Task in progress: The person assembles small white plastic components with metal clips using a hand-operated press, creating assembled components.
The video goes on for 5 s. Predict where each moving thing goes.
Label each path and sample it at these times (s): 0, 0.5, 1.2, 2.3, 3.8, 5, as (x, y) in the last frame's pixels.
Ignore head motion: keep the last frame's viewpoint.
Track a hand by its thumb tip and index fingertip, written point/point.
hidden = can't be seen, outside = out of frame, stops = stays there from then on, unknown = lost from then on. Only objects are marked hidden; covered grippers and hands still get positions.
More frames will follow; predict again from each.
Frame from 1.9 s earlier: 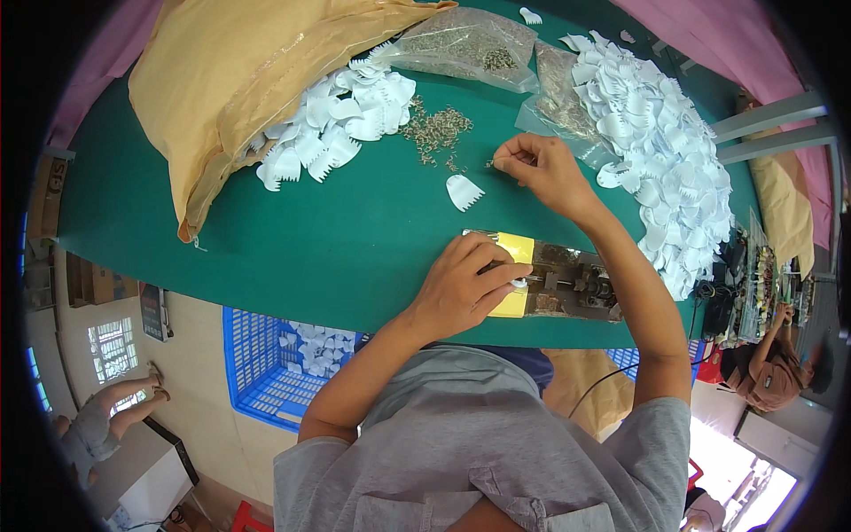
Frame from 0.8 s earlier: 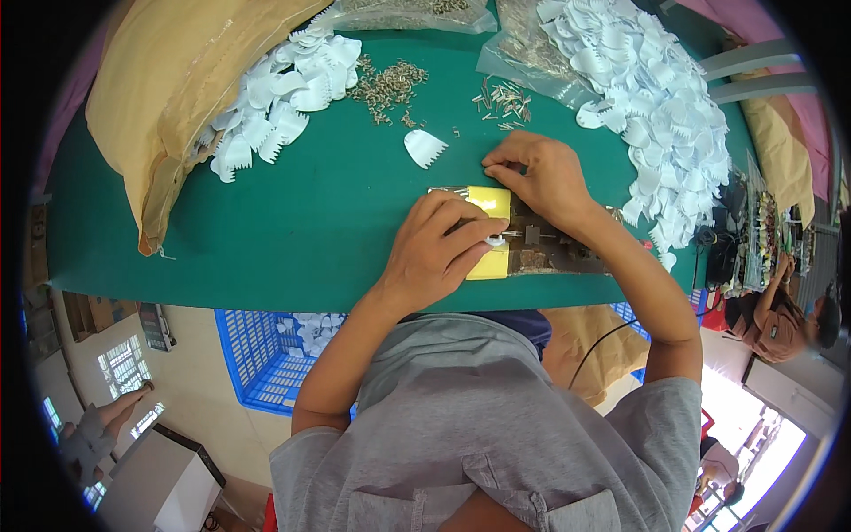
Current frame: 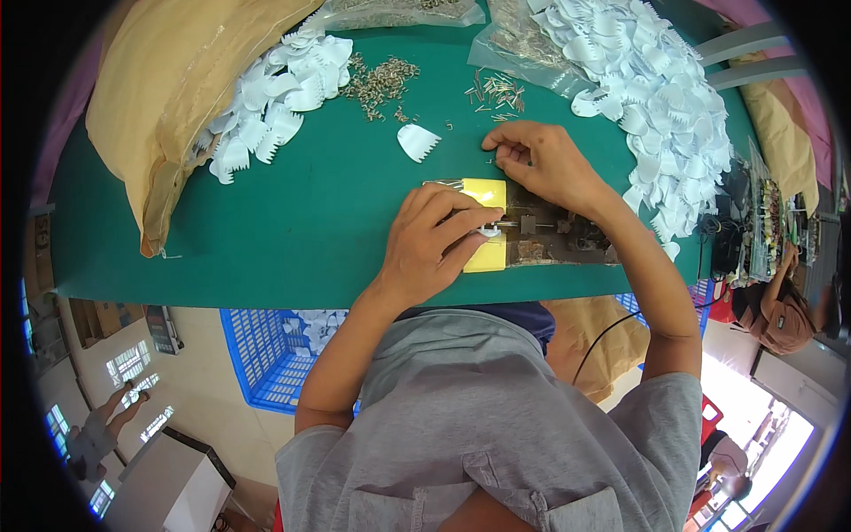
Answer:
left hand: (477, 239)/(494, 216) (477, 239)/(494, 218) (476, 239)/(478, 188) (480, 238)/(478, 182) (480, 240)/(485, 195) (476, 242)/(480, 219)
right hand: (501, 160)/(492, 146) (502, 164)/(510, 158) (505, 228)/(509, 221) (504, 231)/(509, 229) (503, 230)/(497, 211) (520, 210)/(517, 202)

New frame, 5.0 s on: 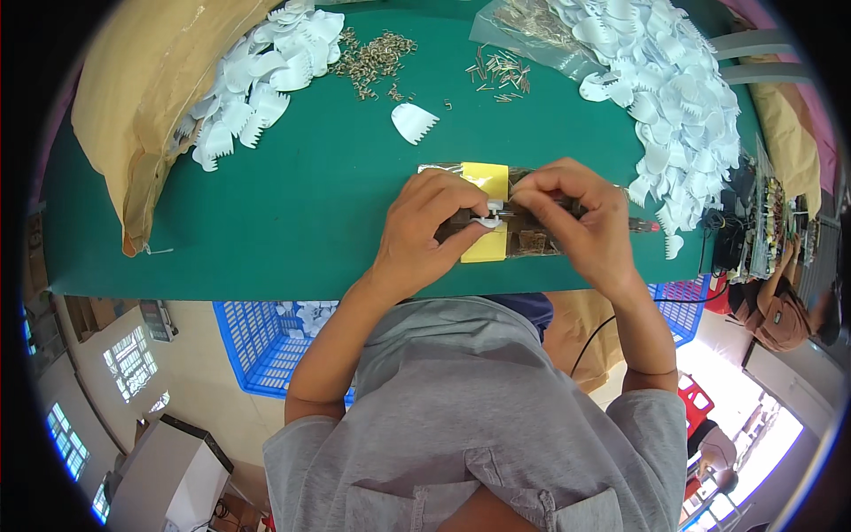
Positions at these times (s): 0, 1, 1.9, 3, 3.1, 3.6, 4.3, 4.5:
white plastic claw clip: (491, 214) (484, 213) (485, 214) (478, 210) (480, 210) (478, 209) (465, 234) (348, 323)
red-handled press lever: (648, 226) (648, 226) (648, 226) (661, 226) (670, 231) (669, 230) (660, 231) (657, 229)
left hand: (476, 228)/(481, 206) (477, 225)/(474, 175) (483, 224)/(481, 203) (480, 220)/(481, 201) (480, 221)/(484, 202) (479, 219)/(482, 200) (476, 255)/(463, 222) (362, 333)/(348, 301)
right hand: (525, 198)/(522, 189) (498, 225)/(504, 214) (493, 213)/(505, 191) (665, 214)/(663, 216) (681, 213)/(679, 215) (682, 213)/(678, 213) (690, 199)/(682, 205) (691, 203)/(675, 202)

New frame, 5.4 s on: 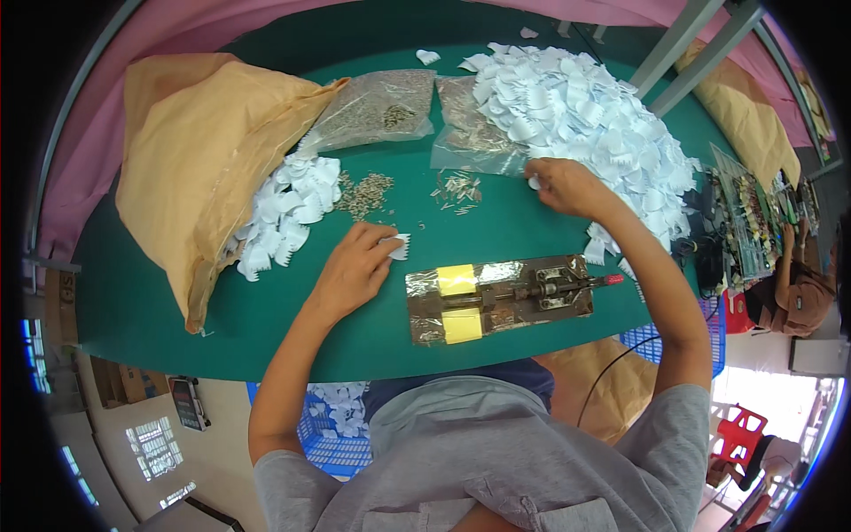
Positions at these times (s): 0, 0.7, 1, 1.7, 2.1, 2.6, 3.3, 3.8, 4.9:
white toothed clip half: (399, 246) (440, 289) (457, 308) stops
white toothed clip half: (535, 181) (453, 282) (449, 296) (456, 294) (463, 294) stops
left hand: (386, 260)/(400, 241) (446, 331)/(463, 309) (441, 308)/(440, 266) (454, 312)/(453, 281) (464, 314)/(461, 288) unknown
right hand: (541, 188)/(530, 176) (468, 282)/(461, 274) (466, 298)/(459, 288) (471, 256)/(473, 251) (430, 219)/(426, 211) (444, 221)/(441, 212) (474, 296)/(473, 292) (470, 301)/(471, 296) (490, 208)/(489, 202)

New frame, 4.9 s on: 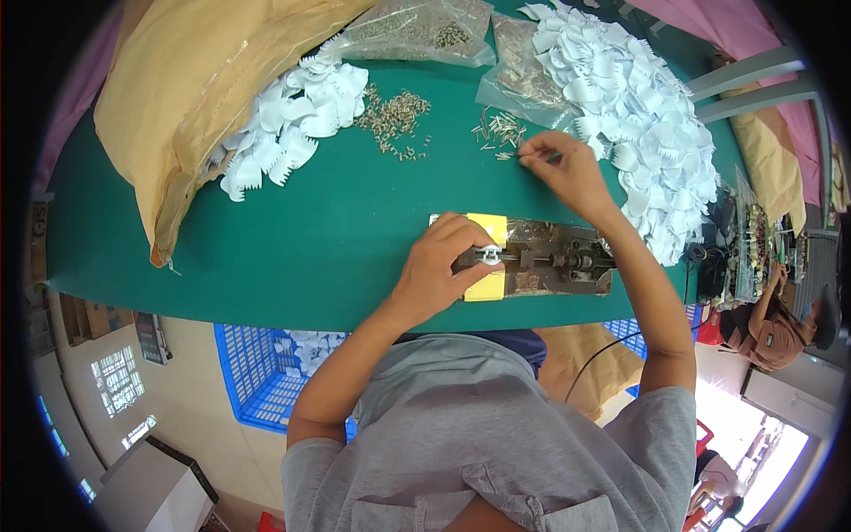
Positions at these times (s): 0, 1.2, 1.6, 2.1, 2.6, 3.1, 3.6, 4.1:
red-handled press lever: (632, 263) (632, 263) (632, 264) (629, 264) (632, 259) (642, 264) (639, 263) (652, 266)
white toothed clip half: (491, 261) (488, 258) (486, 260) (478, 260) (472, 260) (302, 371) hidden hidden
white toothed clip half: (491, 250) (488, 248) (486, 252) (478, 250) (473, 251) (299, 363) hidden hidden
bunch of white clip halves: hidden hidden hidden hidden hidden hidden (273, 155) (335, 193)
small metal pin: (520, 157) (504, 254) (503, 256) (503, 256) hidden hidden hidden hidden
left hand: (493, 268)/(483, 250) (491, 265)/(485, 247) (487, 265)/(485, 250) (481, 264)/(479, 249) (478, 265)/(478, 248) (305, 369)/(289, 355) (298, 164)/(259, 143) (361, 231)/(330, 195)
right hand: (528, 160)/(528, 154) (514, 265)/(518, 253) (641, 280)/(638, 260) (638, 259)/(639, 256) (648, 227)/(629, 242) (688, 237)/(676, 249) (680, 239)/(670, 246) (677, 241)/(667, 241)

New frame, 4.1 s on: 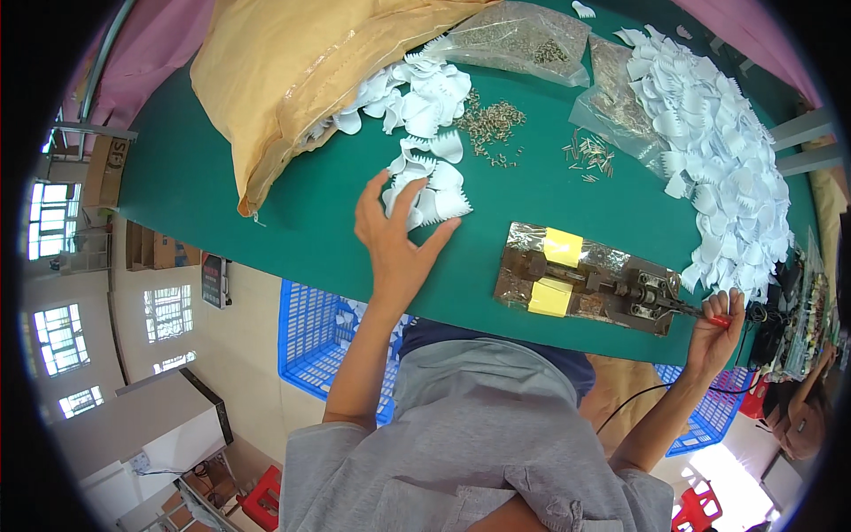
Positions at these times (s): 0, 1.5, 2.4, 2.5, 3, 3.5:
red-handled press lever: (713, 319) (693, 311) stops
white toothed clip half: hidden (665, 182) (556, 266) stops
left hand: (446, 226)/(423, 186) (536, 295)/(559, 290) (545, 284)/(552, 218) (545, 286)/(557, 221) (545, 292)/(562, 226) (545, 288)/(563, 229)
right hand: (741, 298)/(732, 296) (667, 188)/(674, 185) (572, 287)/(576, 266) (574, 300)/(580, 284) (568, 290)/(573, 280) (563, 285)/(571, 276)

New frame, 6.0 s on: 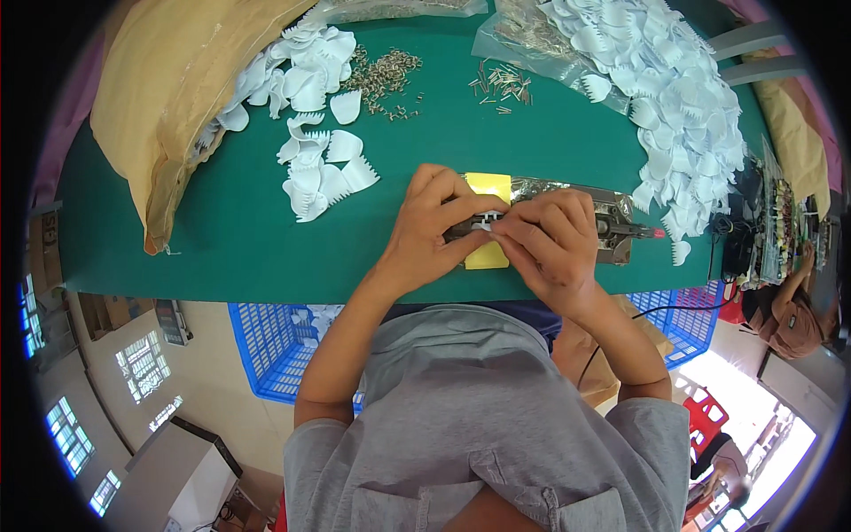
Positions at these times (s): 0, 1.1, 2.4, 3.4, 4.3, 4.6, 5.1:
white toothed clip half: (484, 226) (495, 222) (488, 224) (492, 223) (481, 222) (480, 223) (343, 330)
white toothed clip half: (488, 215) (494, 209) (484, 211) (487, 209) (481, 213) (481, 213) (345, 318)
left hand: (482, 238)/(496, 205) (494, 233)/(495, 205) (488, 232)/(480, 207) (493, 233)/(481, 206) (491, 225)/(477, 213) (489, 232)/(477, 214) (361, 334)/(334, 316)
right hand: (503, 239)/(504, 225) (436, 102)/(440, 97) (503, 216)/(503, 211) (495, 215)/(501, 190) (663, 222)/(661, 224) (661, 212)/(644, 226) (695, 218)/(677, 217)

